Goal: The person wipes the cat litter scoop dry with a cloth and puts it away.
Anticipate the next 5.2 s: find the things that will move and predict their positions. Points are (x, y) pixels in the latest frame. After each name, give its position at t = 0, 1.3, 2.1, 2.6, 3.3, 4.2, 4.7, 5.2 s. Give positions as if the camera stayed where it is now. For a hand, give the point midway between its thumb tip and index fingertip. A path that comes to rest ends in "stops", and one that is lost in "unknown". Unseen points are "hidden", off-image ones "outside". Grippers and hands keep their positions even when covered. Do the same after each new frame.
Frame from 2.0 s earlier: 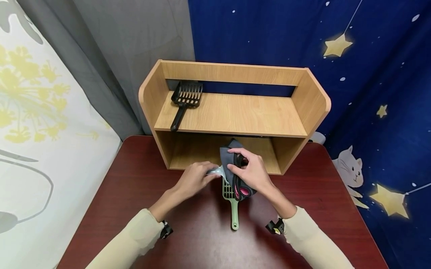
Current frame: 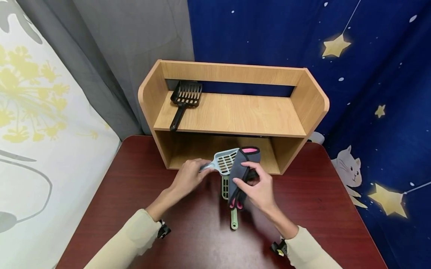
light blue litter scoop: (220, 163) (224, 162) (218, 161) (204, 157) (188, 150) stops
light green litter scoop: (226, 195) (226, 195) (226, 195) (226, 195) (226, 195) (226, 195) (226, 195) (236, 200)
gray and pink cloth: (241, 176) (238, 177) (254, 170) (259, 172) (258, 176) (265, 176) (269, 180) (272, 183)
left hand: (209, 167) (216, 167) (205, 166) (193, 164) (182, 158) (193, 161) (224, 189) (227, 194)
right hand: (234, 173) (230, 177) (258, 162) (262, 163) (261, 166) (269, 166) (273, 170) (276, 172)

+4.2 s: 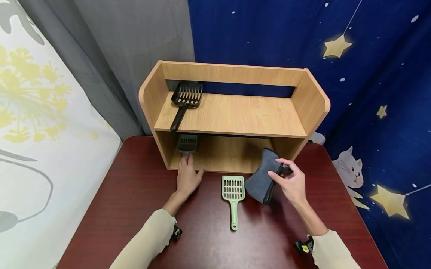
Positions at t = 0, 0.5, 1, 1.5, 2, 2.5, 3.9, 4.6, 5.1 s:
light green litter scoop: (234, 199) (234, 199) (235, 200) (229, 195) (225, 195) (223, 188) (229, 201) (236, 201) (232, 199)
gray and pink cloth: (265, 177) (270, 181) (273, 184) (273, 184) (274, 184) (274, 179) (254, 175) (239, 172) (258, 178)
left hand: (194, 162) (224, 190) (227, 195) (220, 198) (216, 199) (212, 189) (218, 192) (225, 193) (219, 191)
right hand: (270, 167) (274, 171) (277, 173) (278, 174) (278, 174) (276, 171) (254, 170) (240, 168) (255, 170)

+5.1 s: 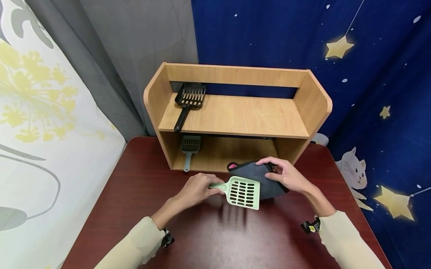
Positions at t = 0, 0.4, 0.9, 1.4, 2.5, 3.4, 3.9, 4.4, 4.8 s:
light green litter scoop: (232, 190) (228, 182) (232, 175) (236, 173) (236, 172) (222, 176) (227, 176) stops
gray and pink cloth: (261, 178) (268, 177) (258, 182) hidden hidden (267, 173) (250, 177) (248, 176) (256, 175)
left hand: (222, 191) (216, 184) (219, 180) (224, 178) (225, 177) (210, 179) (219, 179) (220, 178) (216, 177)
right hand: (257, 170) (269, 162) (262, 161) unknown

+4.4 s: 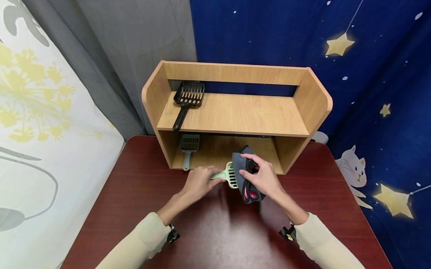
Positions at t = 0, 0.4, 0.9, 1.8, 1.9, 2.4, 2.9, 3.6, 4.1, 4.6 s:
light green litter scoop: (228, 175) (226, 174) (222, 175) (225, 171) (223, 168) (222, 163) (225, 158) (225, 160) (223, 159) (221, 159)
gray and pink cloth: (248, 175) (256, 174) (238, 172) (265, 173) (265, 174) (251, 175) (234, 178) (246, 173) (239, 175) (265, 172)
left hand: (219, 177) (215, 176) (221, 176) (212, 174) (211, 172) (212, 168) (217, 163) (216, 166) (215, 165) (210, 165)
right hand: (237, 164) (249, 161) (227, 161) (264, 160) (265, 161) (251, 167) (230, 172) (242, 167) (238, 168) (266, 160)

